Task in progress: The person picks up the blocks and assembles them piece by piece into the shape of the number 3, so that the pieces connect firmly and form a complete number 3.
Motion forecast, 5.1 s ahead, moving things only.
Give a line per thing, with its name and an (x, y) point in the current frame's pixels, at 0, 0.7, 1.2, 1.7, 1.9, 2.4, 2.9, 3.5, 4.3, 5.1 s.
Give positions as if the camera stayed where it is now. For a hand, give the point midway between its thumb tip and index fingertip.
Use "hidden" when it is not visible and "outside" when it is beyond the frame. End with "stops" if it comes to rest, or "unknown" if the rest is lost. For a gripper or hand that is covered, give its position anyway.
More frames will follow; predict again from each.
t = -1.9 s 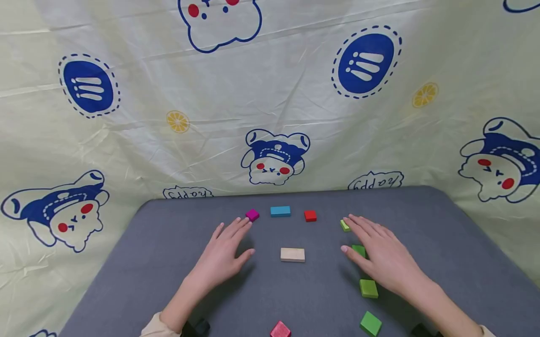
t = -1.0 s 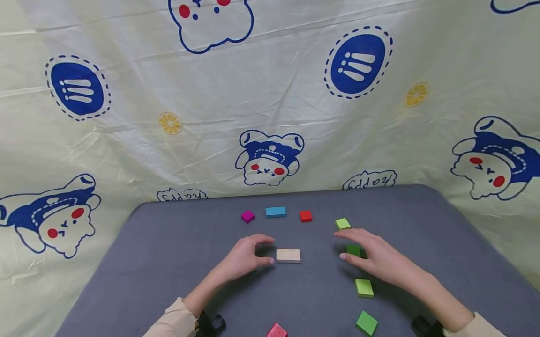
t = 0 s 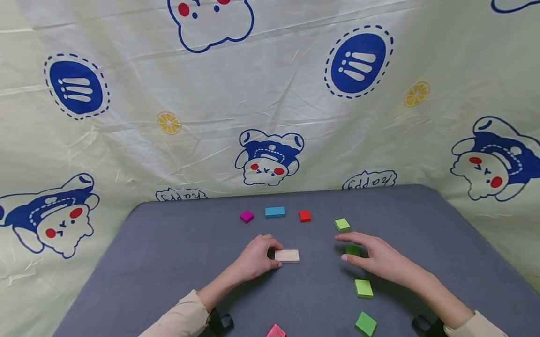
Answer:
natural wood rectangular block: (287, 256) (270, 257) stops
green square block: (353, 250) (353, 250) (353, 250) (353, 250) (353, 251) (350, 251) (335, 251) (315, 253) (295, 255) (284, 256)
left hand: (292, 256) (276, 257) stops
right hand: (346, 246) (349, 245) (354, 245) (357, 247) (358, 249) (356, 251) (342, 250) (322, 253) (303, 256) (293, 256)

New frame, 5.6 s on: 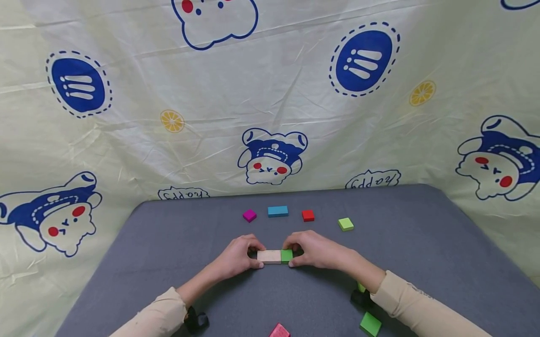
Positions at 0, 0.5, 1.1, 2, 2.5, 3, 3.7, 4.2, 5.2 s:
light green square block: (345, 224) (345, 224) (345, 224) (345, 224) (345, 224) (346, 224) (342, 226) (327, 230) (301, 237)
right hand: (295, 256) (299, 252) (318, 247) (345, 230) (352, 223) (352, 221) (351, 226) (336, 230) (311, 238)

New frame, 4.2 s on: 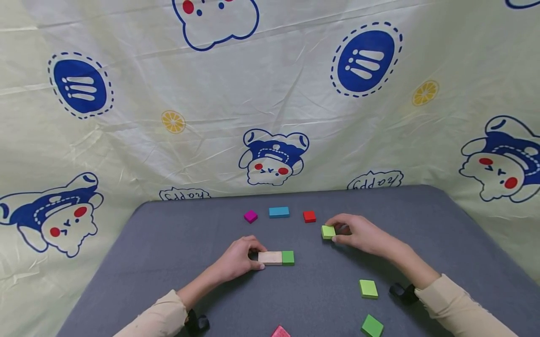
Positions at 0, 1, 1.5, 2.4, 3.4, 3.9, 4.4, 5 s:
light green square block: (328, 231) (302, 239) (296, 241) (291, 243) stops
right hand: (338, 232) (312, 239) (305, 241) (301, 239) (297, 243) (297, 243) (299, 240) (313, 244)

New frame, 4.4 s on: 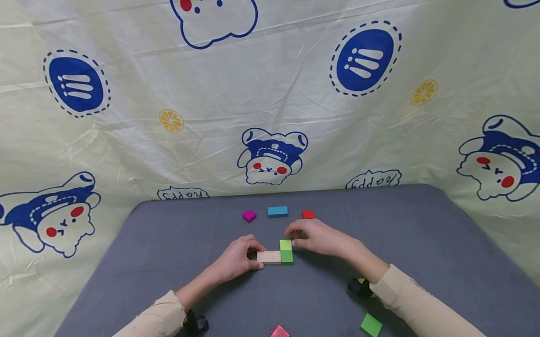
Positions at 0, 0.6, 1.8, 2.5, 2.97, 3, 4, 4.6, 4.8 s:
light green square block: (366, 287) (366, 287) (366, 287) (366, 287) (367, 286) (367, 286) (345, 280) (318, 274) (310, 274)
right hand: (298, 239) (312, 243) (342, 266) (365, 280) (372, 288) (372, 288) (350, 281) (325, 275) (318, 273)

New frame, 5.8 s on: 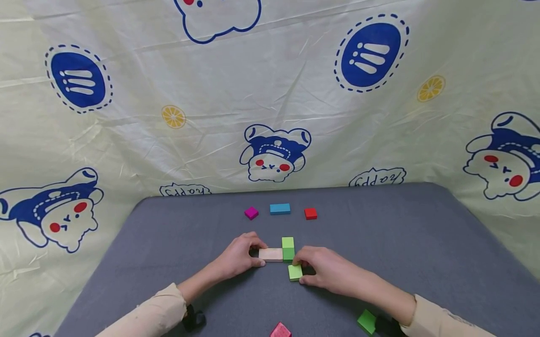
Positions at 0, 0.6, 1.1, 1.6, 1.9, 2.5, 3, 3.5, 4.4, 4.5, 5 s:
right hand: (305, 272) (306, 272) (304, 270) (303, 268) (302, 267) (304, 265) (318, 267) (335, 282) (363, 310) (365, 312) (370, 318)

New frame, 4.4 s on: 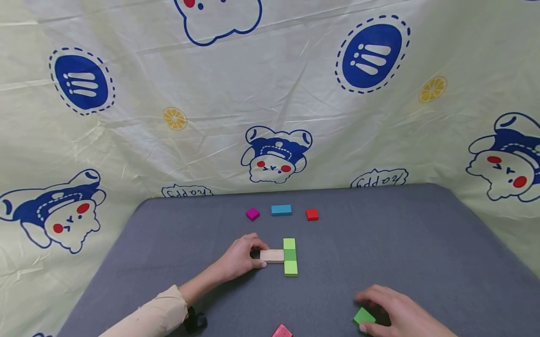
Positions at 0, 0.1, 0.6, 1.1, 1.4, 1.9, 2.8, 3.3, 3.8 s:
green square block: (364, 318) (364, 318) (365, 321) (363, 319) (357, 317) (343, 311) (309, 300) (297, 290) (292, 286)
right hand: (365, 312) (367, 314) (371, 320) (368, 317) (364, 318) (352, 315) (318, 302) (306, 292) (302, 289)

